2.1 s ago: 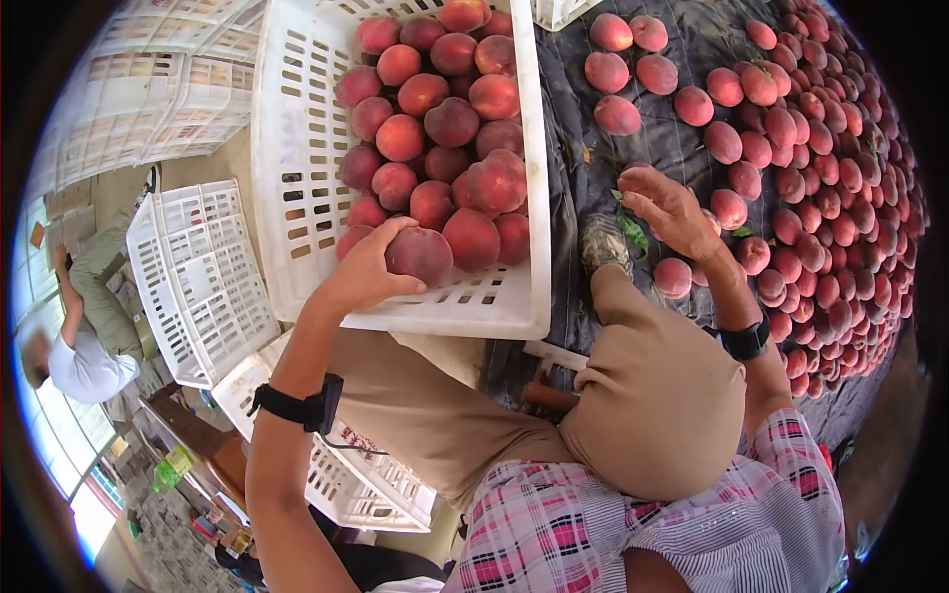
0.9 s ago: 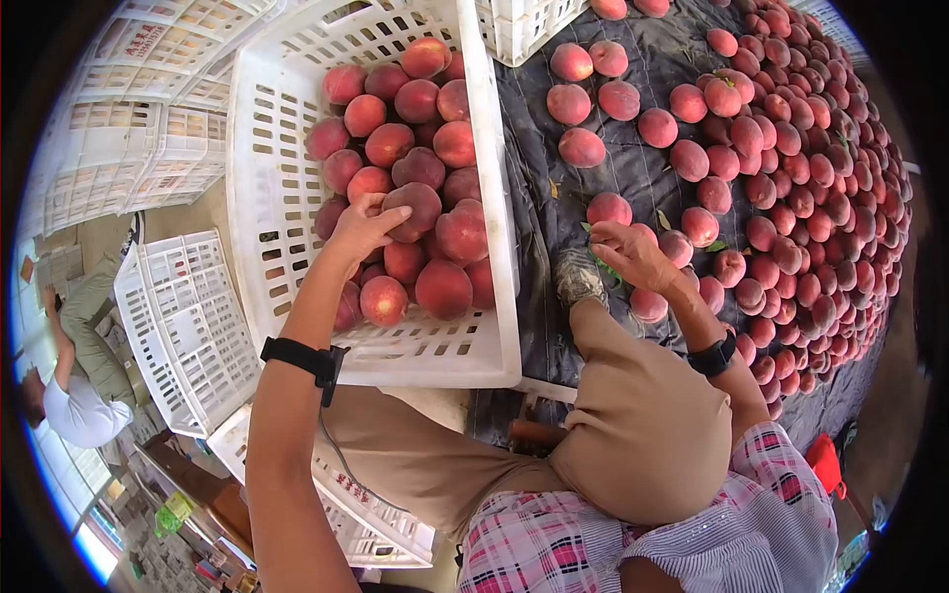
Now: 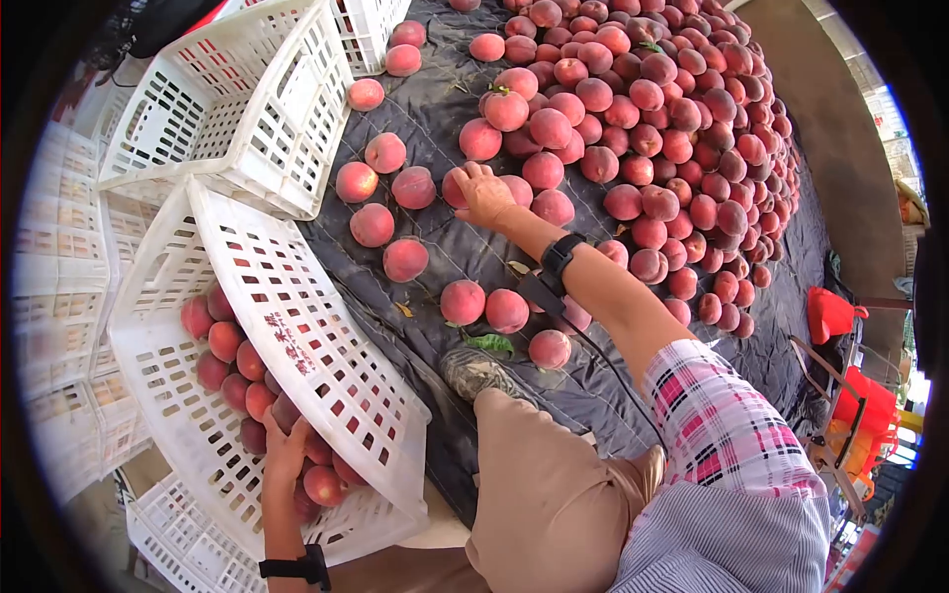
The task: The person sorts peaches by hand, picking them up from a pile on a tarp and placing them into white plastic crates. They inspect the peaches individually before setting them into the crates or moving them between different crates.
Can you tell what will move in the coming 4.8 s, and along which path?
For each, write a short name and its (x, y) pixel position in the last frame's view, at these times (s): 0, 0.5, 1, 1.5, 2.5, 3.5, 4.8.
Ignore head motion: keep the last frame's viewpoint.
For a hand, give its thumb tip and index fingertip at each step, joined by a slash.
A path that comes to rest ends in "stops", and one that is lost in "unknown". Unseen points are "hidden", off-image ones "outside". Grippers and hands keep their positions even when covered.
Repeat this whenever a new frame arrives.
red peach: (461, 187) (430, 238) (202, 439) (285, 458) (281, 461) (289, 463) (289, 463)
red peach: (372, 225) (372, 225) (372, 225) (372, 225) (353, 226) (248, 459) (258, 468)
left hand: (307, 417)/(281, 408) (251, 413)/(236, 398) (187, 462)/(186, 409) (289, 473)/(272, 449) (279, 487)/(257, 457) (264, 514)/(262, 487) (275, 474)/(253, 450)
right hand: (459, 213)/(455, 174) (452, 203)/(415, 241) (236, 476)/(177, 402) (360, 323)/(345, 299) (345, 214)/(346, 220) (244, 468)/(235, 441) (413, 216)/(403, 171)

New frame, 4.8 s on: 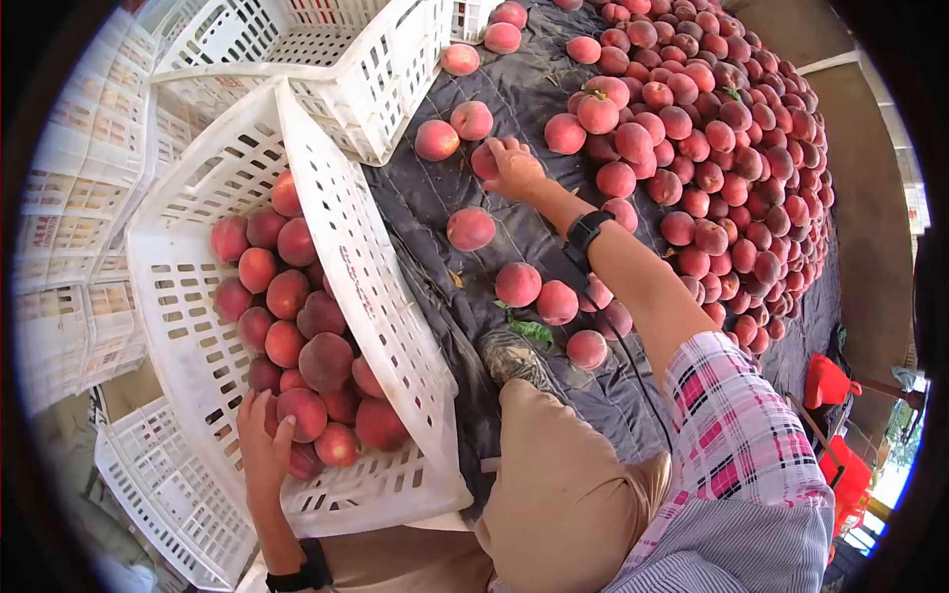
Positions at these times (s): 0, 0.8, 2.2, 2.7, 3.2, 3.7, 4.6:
dark red peach: (326, 362) (332, 352) (343, 385) (342, 395) stops
dusky red peach: (488, 160) (475, 247) (467, 232) (268, 336) (302, 377) (332, 346) hidden
left hand: (289, 424)/(268, 394) (340, 379)/(317, 333) (351, 412)/(320, 360) (343, 411)/(313, 368) (339, 407)/(292, 353) (321, 324)/(311, 344) (310, 344)/(299, 321)
right hand: (490, 188)/(490, 143) (493, 211)/(457, 227) (483, 201)/(455, 215) (246, 345)/(255, 289) (271, 361)/(256, 336) (505, 293)/(495, 274) (608, 219)/(628, 202)

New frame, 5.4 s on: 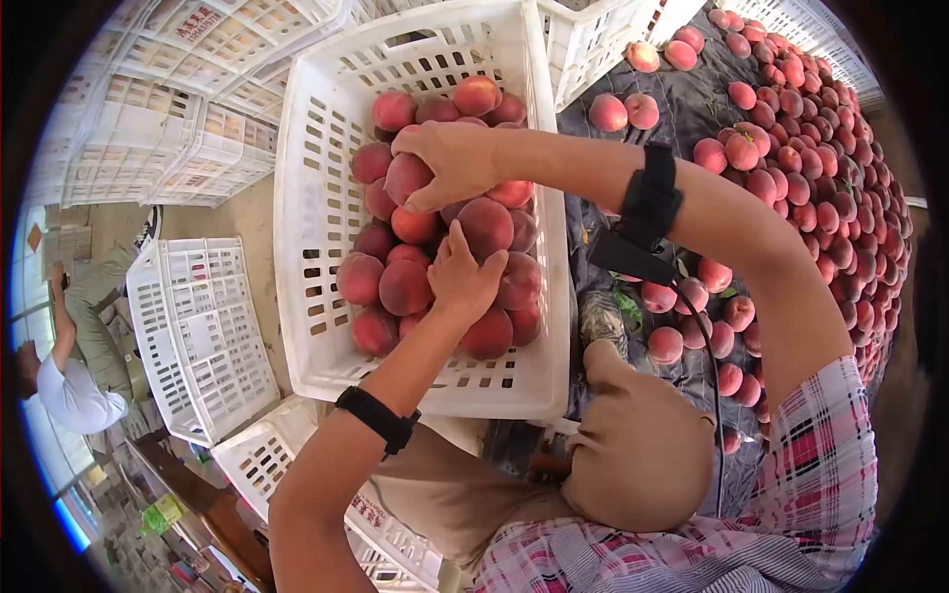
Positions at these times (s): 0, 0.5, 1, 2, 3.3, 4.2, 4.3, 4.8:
red peach: (411, 179) (425, 239) (428, 232) hidden (368, 223) (379, 229) (380, 228) (365, 231)
red peach: (742, 313) (742, 313) (742, 313) (763, 307) (417, 183) (429, 234) stops
left hand: (501, 252)/(448, 221) (407, 239)/(404, 214) (448, 245)/(438, 202) (418, 241)/(402, 208) (361, 199)/(360, 206) (384, 225)/(369, 206) (387, 227)/(372, 202) (370, 224)/(349, 206)
right hand: (411, 208)/(395, 155) (435, 229)/(420, 212) (678, 321)/(678, 315) (781, 306)/(758, 292) (396, 197)/(394, 165) (648, 226)/(638, 190) (658, 260)/(653, 228) (716, 300)/(729, 288)

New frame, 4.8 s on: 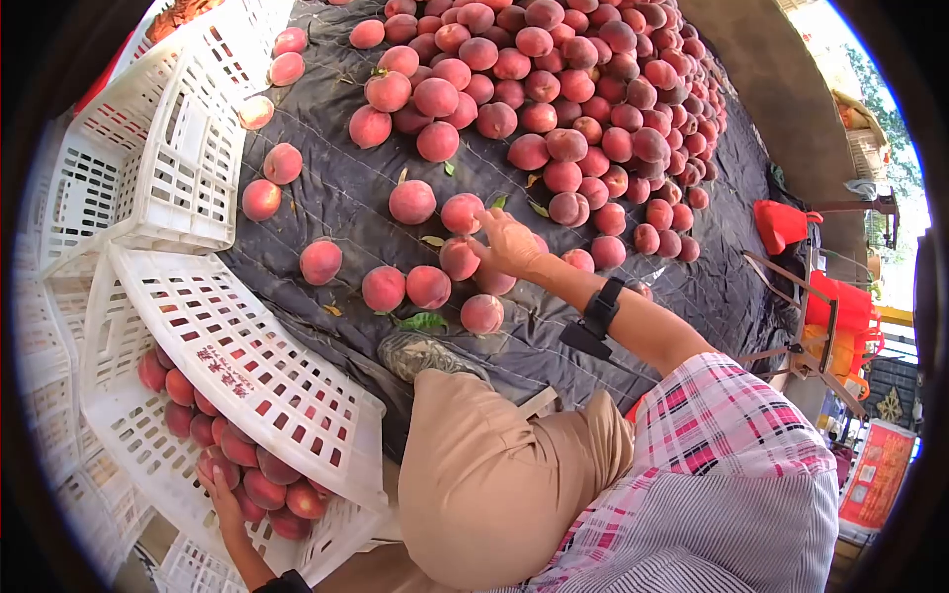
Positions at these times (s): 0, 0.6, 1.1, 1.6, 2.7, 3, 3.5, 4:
red peach: (463, 213) (406, 217) (146, 426) (189, 467) stops
red peach: (437, 141) (437, 141) hidden hidden (438, 140) (421, 150) (237, 365) (179, 476)
left hand: (213, 467)/(197, 460) (216, 469)/(196, 465) (246, 482)/(206, 479) (250, 485)/(206, 481) (273, 498)/(249, 480) (270, 500)/(251, 482) (228, 488)/(210, 449) (181, 488)/(163, 463)
right hand: (473, 245)/(479, 219) (428, 172)/(386, 205) (101, 419)/(126, 422) (195, 477)/(174, 464) (426, 151)/(463, 130) (419, 142)/(443, 135) (260, 392)/(210, 317) (236, 432)/(170, 383)

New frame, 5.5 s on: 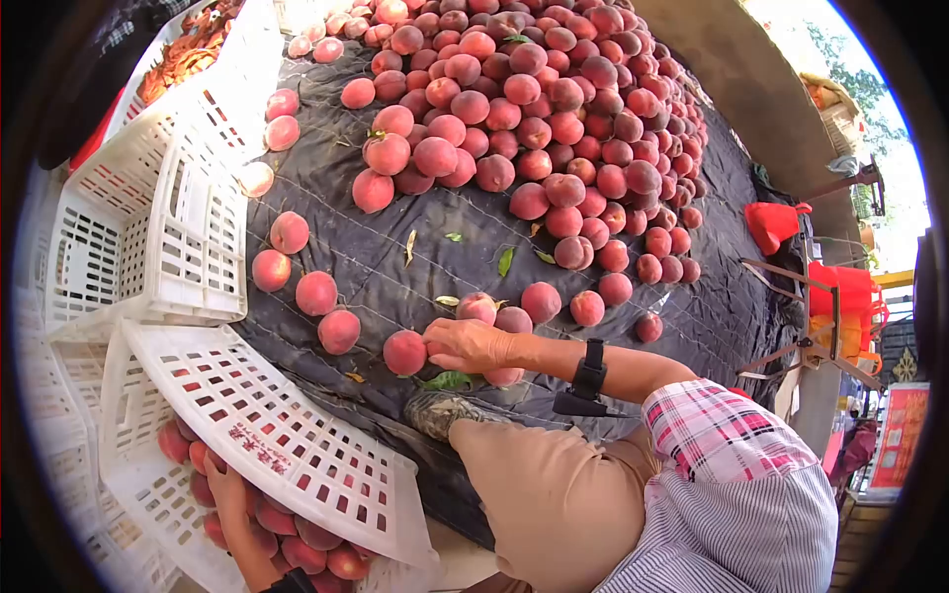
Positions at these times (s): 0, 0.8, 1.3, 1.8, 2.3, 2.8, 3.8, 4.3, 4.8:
red peach: (564, 190) (540, 193) (451, 231) (376, 303) (282, 453) (212, 512) (230, 494) hidden hidden
left hand: (230, 451)/(210, 442) (229, 463)/(217, 454) (211, 509)/(200, 496) (306, 446)/(287, 411) (306, 456)/(275, 419) (209, 502)/(207, 501) (238, 492)/(209, 486) (249, 496)/(212, 480) (247, 481)/(217, 465)
right hand: (436, 360)/(427, 343) (541, 195)/(548, 185) (438, 245)/(443, 221) (385, 253)/(355, 313) (333, 457)/(274, 396) (385, 395)/(369, 385) (407, 399)/(397, 387) (568, 280)/(569, 271) (567, 237)/(567, 246)

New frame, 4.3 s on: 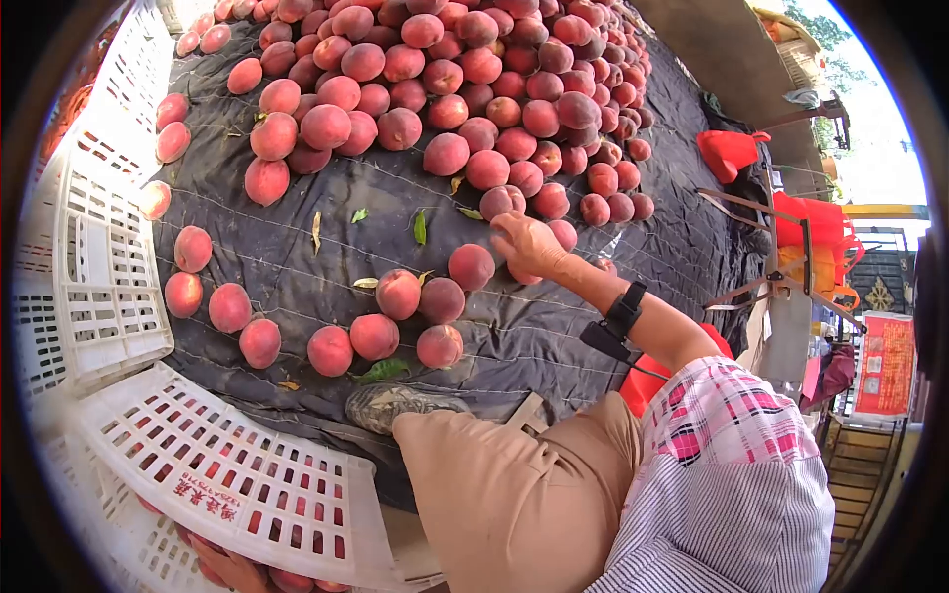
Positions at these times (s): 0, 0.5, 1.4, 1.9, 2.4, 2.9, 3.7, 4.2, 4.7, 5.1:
red peach: hidden hidden (205, 577) (206, 579) (202, 572) outside outside (204, 552) (150, 547) (153, 541)
dusky red peach: (501, 205) (494, 208) (158, 546) (201, 512) (201, 512) (205, 497) (175, 576) outside (188, 555) (204, 539)
left hand: (221, 536)/(189, 527) (214, 524)/(187, 513) (207, 545)/(191, 535) (208, 545)/(192, 534) (194, 545)/(190, 532) (227, 498)/(180, 485) (168, 580)/(162, 572) outside (179, 561)/(171, 550) (215, 553)/(188, 538)
right hand: (495, 241)/(496, 230) (492, 189)/(495, 198) (186, 589)/(133, 566) (167, 540)/(139, 544) (226, 445)/(193, 441) (271, 443)/(238, 435) (144, 517)/(130, 504) (216, 540)/(195, 544) (141, 535)/(126, 516) (147, 528)/(133, 507)

